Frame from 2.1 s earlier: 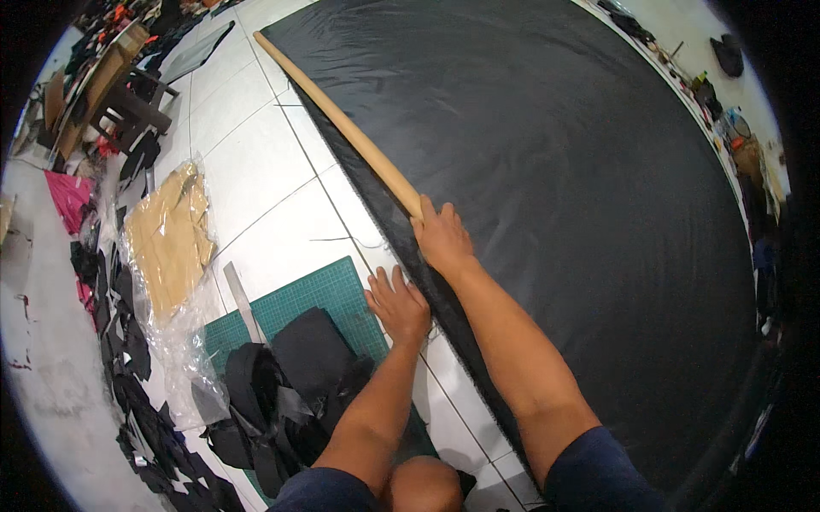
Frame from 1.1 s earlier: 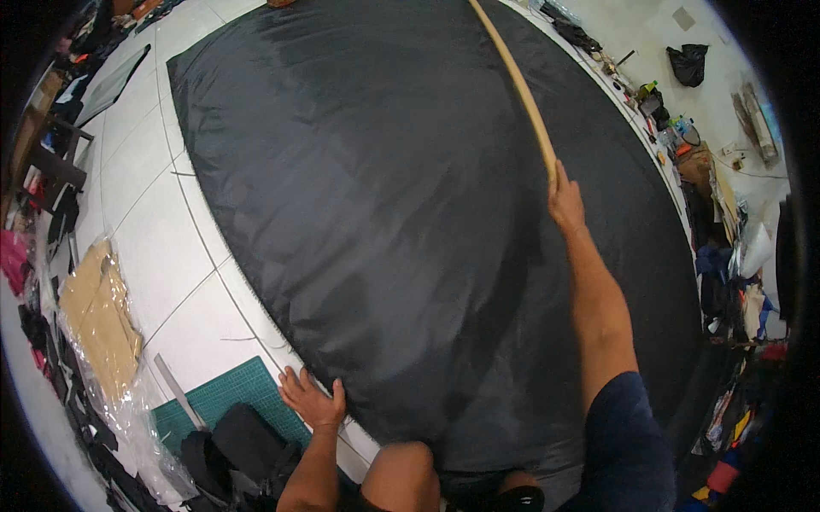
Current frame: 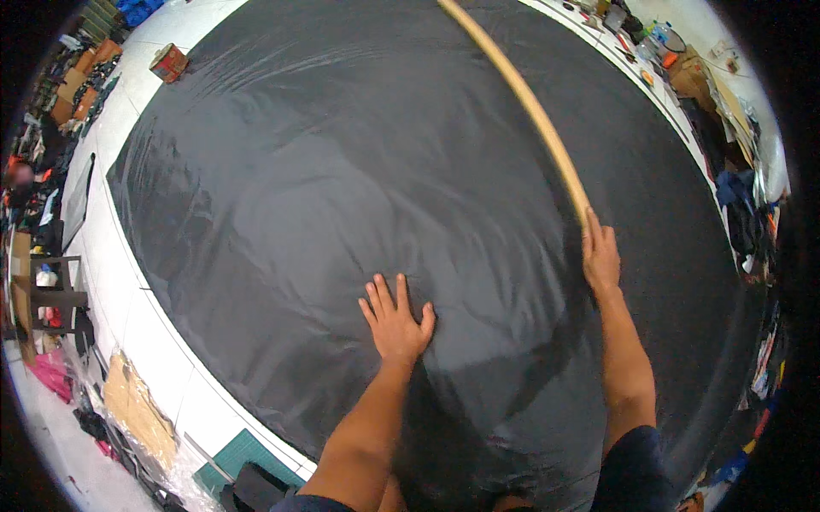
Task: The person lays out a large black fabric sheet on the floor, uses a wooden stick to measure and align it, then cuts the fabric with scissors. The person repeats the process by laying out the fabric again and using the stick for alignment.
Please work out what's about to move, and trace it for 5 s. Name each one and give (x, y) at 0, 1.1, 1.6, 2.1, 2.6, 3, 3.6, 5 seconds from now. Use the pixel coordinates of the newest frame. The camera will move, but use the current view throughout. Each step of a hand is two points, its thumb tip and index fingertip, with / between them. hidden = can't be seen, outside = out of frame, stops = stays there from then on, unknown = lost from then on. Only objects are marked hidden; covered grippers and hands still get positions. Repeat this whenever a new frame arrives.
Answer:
long tan stick: (530, 102) (520, 226) (614, 279) (582, 318) (668, 420) (625, 408) (398, 433) (331, 459)
large black fabric sheet: (436, 218) (436, 218) (436, 218) (436, 218) (436, 218) (436, 218) (436, 218) (558, 481)
left hand: (427, 305)/(399, 275) (410, 302)/(382, 273) (281, 486)/(271, 471) (458, 491)/(456, 473) outside/(482, 500) outside (370, 482)/(354, 470) (403, 476)/(371, 462)
right hand: (585, 232)/(590, 208) (579, 415)/(590, 399) (580, 456)/(596, 444) (553, 475)/(568, 464) (594, 497)/(607, 490) (572, 506)/(588, 500) outside (575, 503)/(590, 500)

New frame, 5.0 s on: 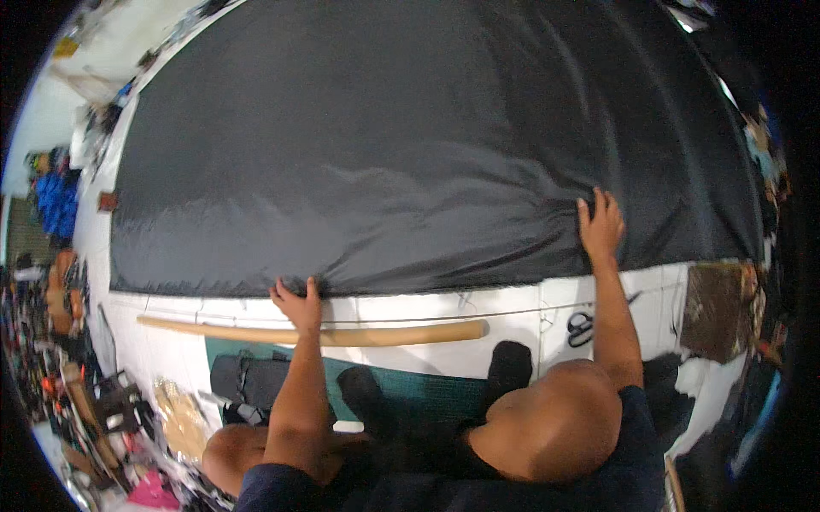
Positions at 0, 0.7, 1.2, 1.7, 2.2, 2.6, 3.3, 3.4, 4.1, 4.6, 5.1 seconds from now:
black tailor scissors: (588, 324) (588, 324) (588, 324) (602, 327) (601, 327) (581, 337) (562, 308) (554, 315) (540, 319) (543, 296) (540, 279)
large black fabric sheet: (410, 141) (339, 138) (501, 158) (501, 158) (501, 158) (501, 158) (512, 162) (511, 159) (513, 162) (513, 151) (513, 148)
left hand: (314, 278)/(279, 279) (364, 261)/(342, 247) (485, 294)/(492, 274) (503, 295)/(513, 278) (519, 299)/(529, 279) (489, 301)/(499, 270) (513, 299)/(523, 277) (516, 299)/(526, 278) (512, 303)/(525, 279) (512, 308)/(525, 281) (516, 312)/(527, 280)
right hand: (583, 203)/(600, 187) (594, 206)/(605, 191) (595, 301)/(609, 304) (570, 342)/(581, 352) (571, 350)/(572, 351) (550, 383)/(554, 385) (536, 414)/(538, 411) (534, 382)/(536, 386) (525, 351)/(531, 362) (526, 329)/(533, 339) (524, 308)/(532, 317)

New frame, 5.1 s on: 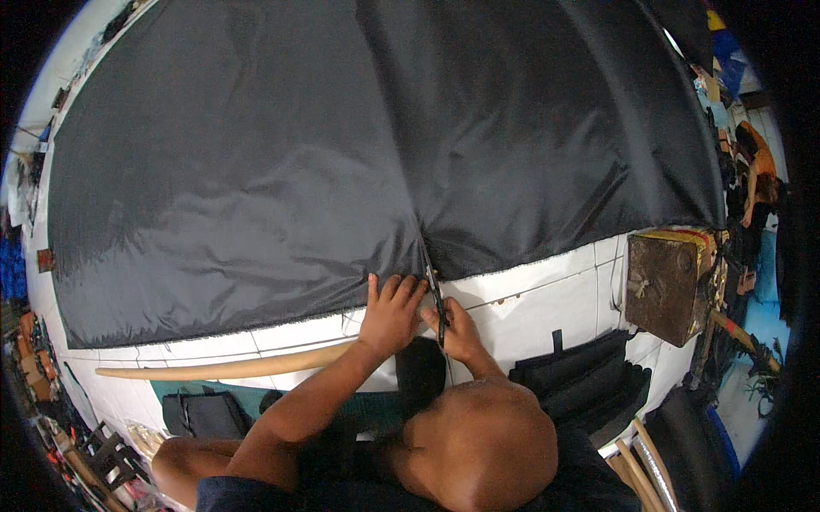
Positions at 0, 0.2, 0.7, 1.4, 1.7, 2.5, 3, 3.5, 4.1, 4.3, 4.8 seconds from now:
black tailor scissors: (433, 282) (430, 273) (422, 251) (410, 200) (412, 199) (394, 137) (385, 86) (371, 40) (362, 39) (371, 40) (371, 48)
large black fabric sheet: (372, 141) (371, 131) (368, 131) (368, 110) (365, 107) (360, 118) (361, 128) (360, 119) (364, 97) stops
left hand: (416, 316)/(422, 282) (417, 318)/(422, 282) (415, 319)/(420, 285) (412, 318)/(420, 283) (426, 319)/(426, 278) (424, 321)/(433, 283) (425, 325)/(437, 288) (422, 328)/(436, 289) (372, 102)/(345, 73) (381, 110)/(353, 78) (390, 132)/(359, 99)
right hand: (423, 312)/(437, 318) (422, 306)/(438, 316) (413, 278)/(432, 291) (400, 224)/(416, 244) (404, 221)/(419, 242) (385, 155)/(403, 182) (372, 101)/(390, 128) (356, 49)/(373, 71) (353, 48)/(367, 70) (359, 51)/(372, 72) (358, 62)/(372, 82)

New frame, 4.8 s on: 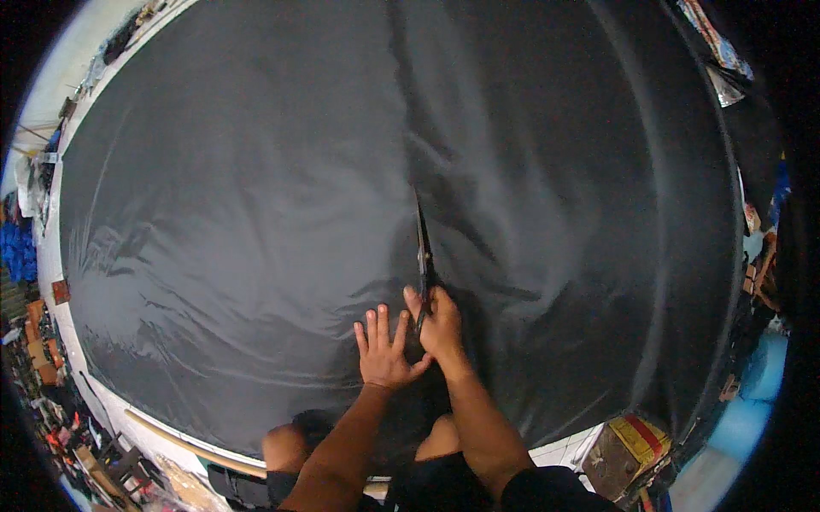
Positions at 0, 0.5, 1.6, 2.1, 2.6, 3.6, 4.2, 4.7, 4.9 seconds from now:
black tailor scissors: (424, 260) (418, 181) (407, 95) (398, 39) (393, 5) outside outside (536, 214) (543, 231)
left hand: (429, 355)/(402, 313) (431, 359)/(405, 320) (379, 87)/(352, 64) (380, 98)/(354, 72) (384, 109)/(358, 84) (387, 124)/(361, 99) (387, 121)/(358, 95) (393, 102)/(361, 75) (355, 93)/(327, 74)
right hand: (407, 292)/(419, 309) (403, 207)/(419, 233) (391, 114)/(409, 140) (383, 48)/(399, 72) (377, 7)/(395, 27) outside outside/(404, 4) (527, 270)/(549, 276) (510, 263)/(542, 263)

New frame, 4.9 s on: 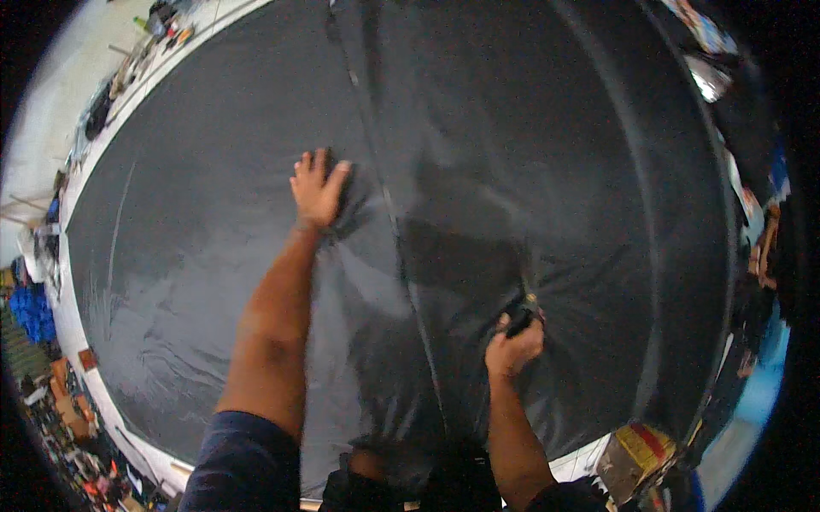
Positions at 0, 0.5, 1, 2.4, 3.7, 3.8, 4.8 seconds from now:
black tailor scissors: (529, 301) (583, 388) (531, 449) (512, 491) stops
large black fabric sheet: (551, 211) (551, 211) (551, 211) (613, 156) (561, 54) (595, 62) (594, 111)
left hand: (344, 173)/(315, 152) (299, 490)/(289, 479) (305, 497)/(301, 489) outside outside outside (49, 406)/(54, 403)
right hand: (507, 317)/(537, 313) (545, 385)/(563, 373) (505, 439)/(513, 440) (696, 493)/(679, 483) unknown

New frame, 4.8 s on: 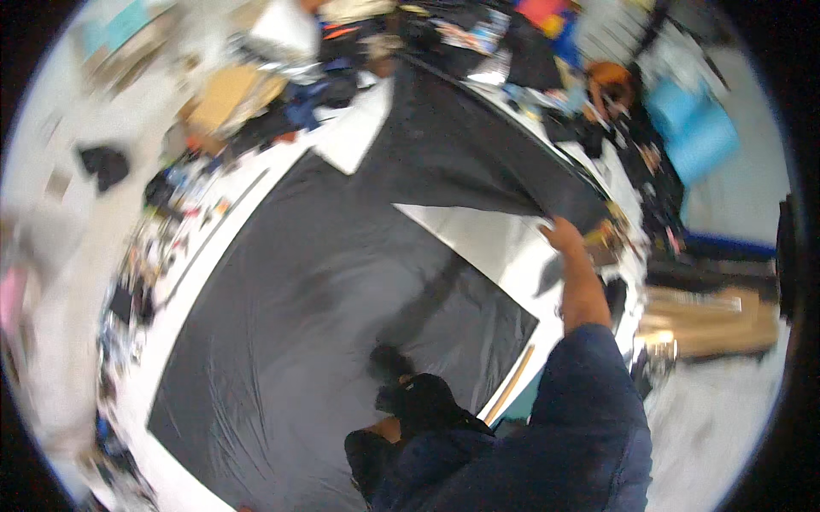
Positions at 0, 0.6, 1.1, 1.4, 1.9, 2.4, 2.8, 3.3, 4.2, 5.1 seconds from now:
large black fabric sheet: (455, 154) (485, 162) (509, 153) (517, 158) (507, 189) (491, 203) (496, 195) (492, 196) (481, 194) (469, 202)
left hand: outside (191, 370)/(189, 363) (492, 228)/(482, 249) (528, 150)/(536, 161) (466, 145)/(468, 151) (418, 220)/(411, 217) (423, 194)/(422, 196) (420, 209)/(415, 206) (368, 214)/(381, 223) (329, 184)/(337, 188)
right hand: (539, 228)/(554, 217) (531, 239)/(530, 236) (581, 213)/(584, 213) (582, 210)/(584, 215) (536, 262)/(540, 259) (496, 325)/(500, 322) (499, 314)/(505, 312) (508, 327)/(511, 324) (525, 354)/(531, 350) (521, 378)/(528, 378)

